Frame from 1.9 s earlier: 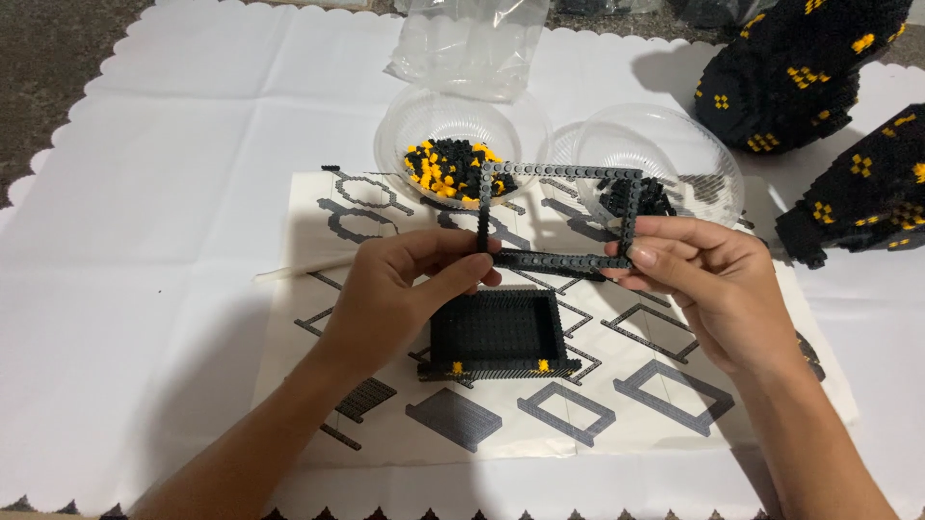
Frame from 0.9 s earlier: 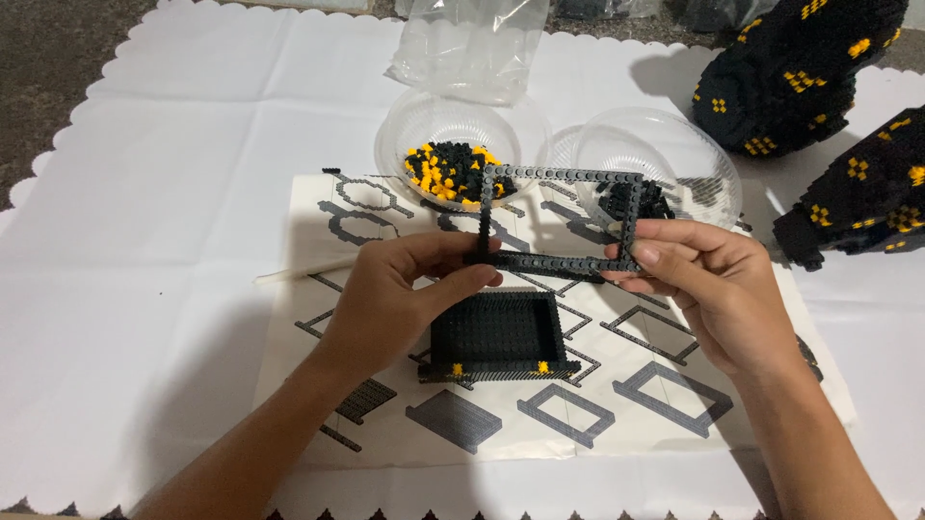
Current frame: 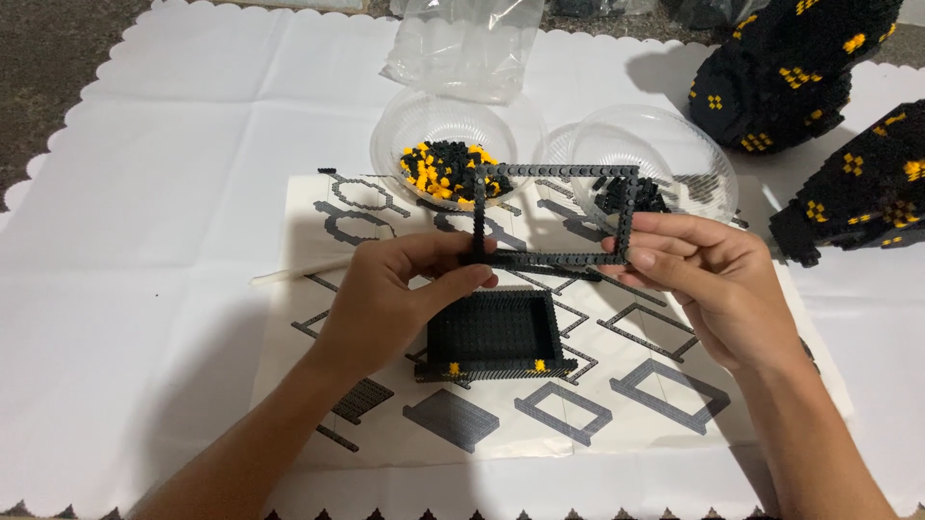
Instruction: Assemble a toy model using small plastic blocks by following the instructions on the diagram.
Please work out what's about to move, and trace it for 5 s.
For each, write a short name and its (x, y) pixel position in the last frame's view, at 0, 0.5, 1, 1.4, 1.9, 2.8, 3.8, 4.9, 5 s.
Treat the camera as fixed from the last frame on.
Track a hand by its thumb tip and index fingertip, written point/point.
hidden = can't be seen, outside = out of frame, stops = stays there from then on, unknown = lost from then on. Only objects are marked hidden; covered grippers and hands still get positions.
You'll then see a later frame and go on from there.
black rectangular block frame: (555, 217) (579, 197) (588, 186) (583, 188) (584, 192) (564, 211) stops
black block tray with yellow studs: (493, 335) (493, 335) (495, 336) (474, 353) stops
pair of long black block strips: (542, 270) (542, 270) (542, 270) (542, 270) (510, 246) (514, 239) stops
left hand: (486, 275)/(493, 246) (495, 283)/(501, 258) (502, 402)/(518, 288) (507, 342)/(515, 287) (485, 272)/(482, 261) (471, 245)/(480, 244) (476, 246)/(482, 245) (513, 217)/(534, 203) (516, 227)/(533, 202)
right hand: (639, 259)/(630, 227) (657, 246)/(652, 214) (669, 236)/(661, 207) (667, 235)/(657, 208) (667, 238)/(657, 210) (644, 256)/(638, 224) (624, 265)/(637, 220) (615, 257)/(632, 226) (617, 260)/(629, 230)

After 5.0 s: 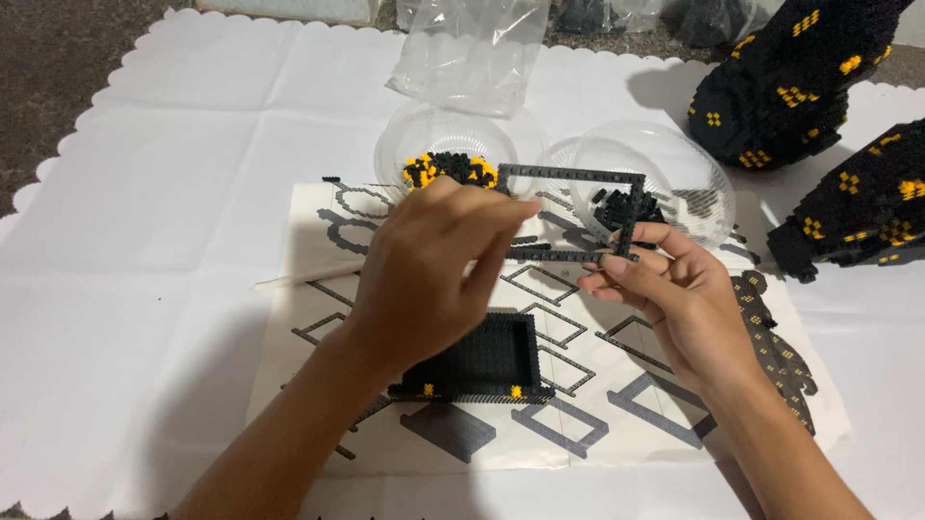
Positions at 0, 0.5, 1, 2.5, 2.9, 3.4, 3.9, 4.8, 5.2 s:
black rectangular block frame: (568, 215) (540, 229) (543, 224) (503, 168) (526, 166) (561, 138) (553, 144) (536, 167) (534, 163)
black block tray with yellow studs: (471, 357) (471, 357) (471, 357) (471, 357) (471, 357) (436, 323) (416, 303) (389, 295) (389, 295)
left hand: (517, 231)/(534, 207) (580, 268)/(567, 269) (578, 277)/(581, 258) (523, 213)/(528, 209) (544, 240)/(546, 191) (457, 388)/(469, 304) (430, 349)/(451, 256) (473, 229)/(461, 195) (484, 212)/(490, 187)
right hand: (615, 266)/(628, 237) (600, 277)/(601, 248) (598, 272)/(603, 247) (545, 218)/(553, 171) (567, 210)/(573, 165) (587, 186)/(592, 160) (580, 192)/(586, 166) (570, 216)/(573, 178) (582, 202)/(570, 181)

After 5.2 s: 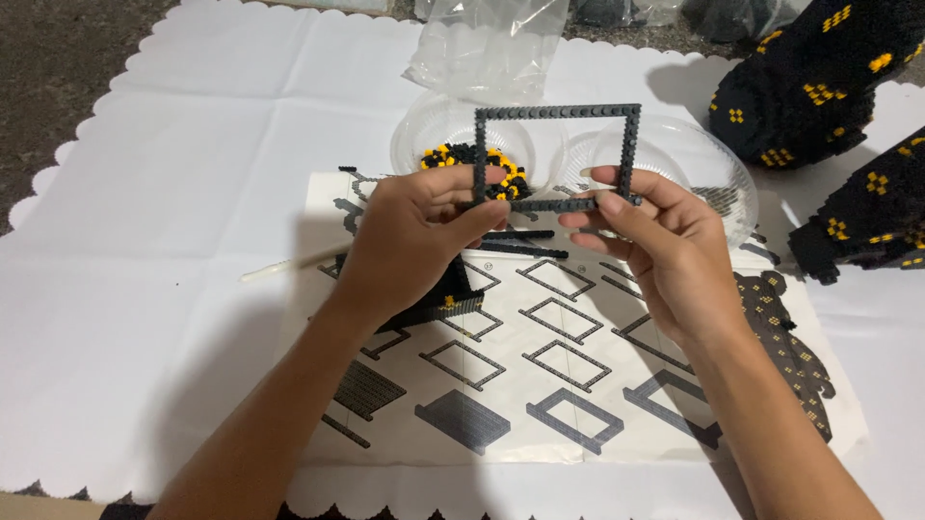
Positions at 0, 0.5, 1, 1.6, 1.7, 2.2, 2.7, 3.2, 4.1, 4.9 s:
black rectangular block frame: (555, 159) (557, 159) (574, 144) (587, 135) (591, 133) (607, 121) (596, 128) (578, 159) (543, 182) (537, 187)
black block tray with yellow studs: (408, 290) (408, 290) (408, 290) (487, 297) (486, 291) (419, 220) (422, 228) (426, 297) stops
left hand: (504, 208)/(510, 183) (509, 223)/(508, 163) (392, 318)/(419, 222) (458, 342)/(513, 258) (452, 337)/(510, 249) (393, 269)/(440, 169) (406, 281)/(449, 186) (447, 323)/(459, 216) (551, 252)/(549, 226) (566, 254)/(568, 236)
right hand: (603, 199)/(590, 178) (601, 201)/(592, 181) (615, 190)/(609, 176) (627, 182)/(619, 166) (630, 180)/(624, 164) (644, 168)/(639, 159) (637, 176)/(631, 160) (621, 208)/(613, 187) (610, 236)/(584, 216) (605, 235)/(583, 215)

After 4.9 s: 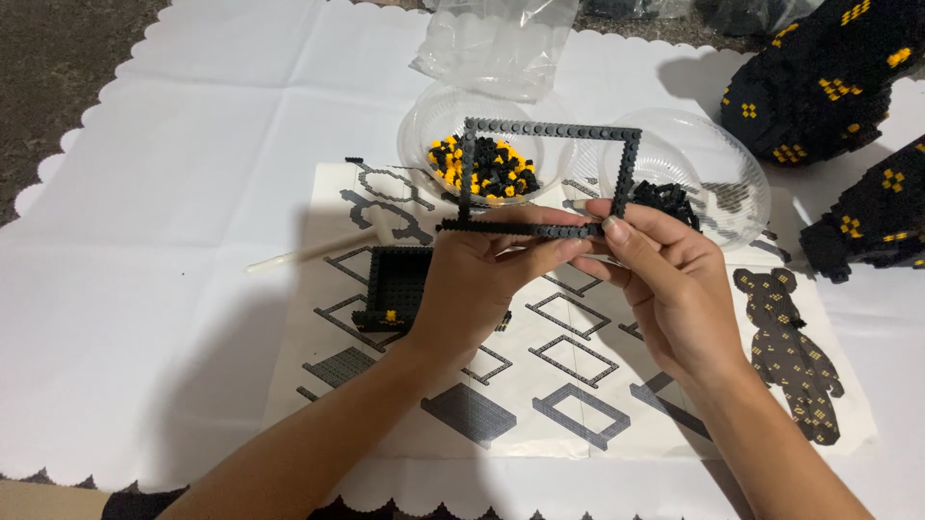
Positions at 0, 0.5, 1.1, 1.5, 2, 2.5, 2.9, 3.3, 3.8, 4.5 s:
black rectangular block frame: (546, 179) (545, 180) (566, 182) (575, 184) (615, 184) (575, 311) (575, 319) stops
black block tray with yellow studs: (431, 289) (431, 289) (431, 289) (431, 289) (431, 289) (382, 299) stops
small white plastic mallet: (318, 251) (318, 251) (318, 251) (318, 251) (318, 251) (311, 235) (306, 226) (617, 353) (594, 367) (576, 367)
left hand: (575, 247)/(577, 228) (574, 244)/(577, 225) (587, 260)/(591, 220) (592, 246)/(600, 225) (604, 272)/(605, 199) (391, 266)/(394, 243) (297, 237)/(301, 221) (525, 401)/(587, 348) (499, 406)/(567, 357) (457, 419)/(546, 361)
right hand: (614, 228)/(591, 208) (611, 231)/(589, 208) (605, 240)/(608, 200) (612, 242)/(620, 186) (643, 250)/(644, 216) (623, 352)/(636, 293) (648, 375)/(638, 329) (641, 364)/(640, 364) (646, 367)/(642, 328) (646, 363)/(640, 333)

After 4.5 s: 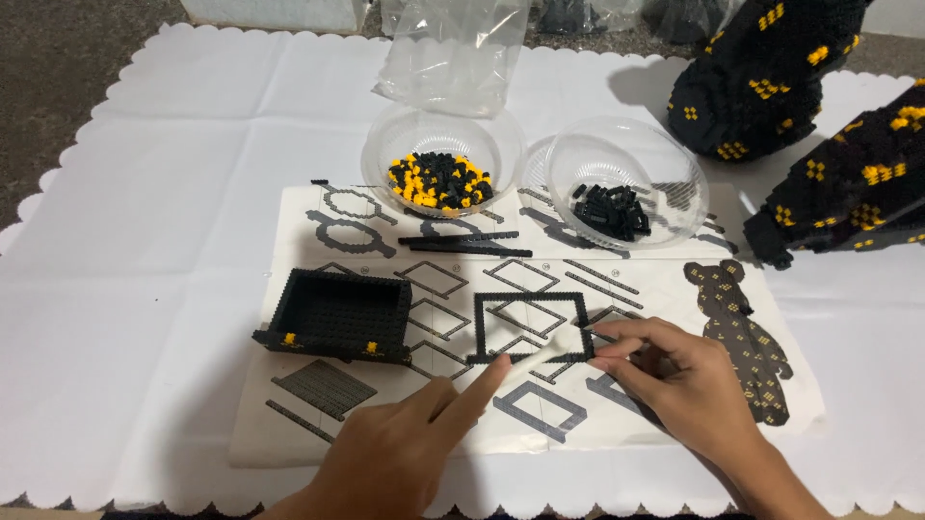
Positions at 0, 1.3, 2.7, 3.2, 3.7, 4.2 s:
black rectangular block frame: (532, 328) (534, 327) (528, 236) (523, 256) stops
small white plastic mallet: (523, 368) (507, 344) (221, 309) stops
left hand: (421, 428)/(499, 365) (437, 391)/(485, 331) (460, 233)/(475, 221) (459, 240)/(476, 238) (461, 243)/(479, 234) (467, 244)/(481, 250)
right hand: (603, 362)/(596, 333) (598, 370)/(599, 331) (604, 281)/(610, 231) (593, 312)/(584, 267) stops

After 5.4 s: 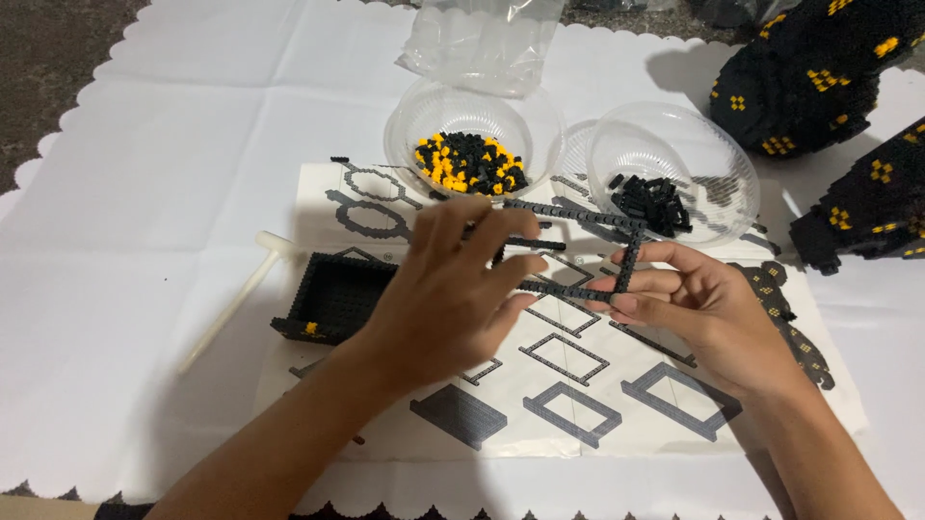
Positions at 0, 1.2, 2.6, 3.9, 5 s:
left hand: (526, 292)/(533, 270) (474, 280)/(512, 227) (505, 268)/(496, 232) (504, 286)/(494, 253) (502, 280)/(494, 250)
right hand: (623, 308)/(617, 264) (637, 300)/(631, 256) (638, 300)/(627, 252) (660, 266)/(644, 270) (660, 269)/(635, 264)

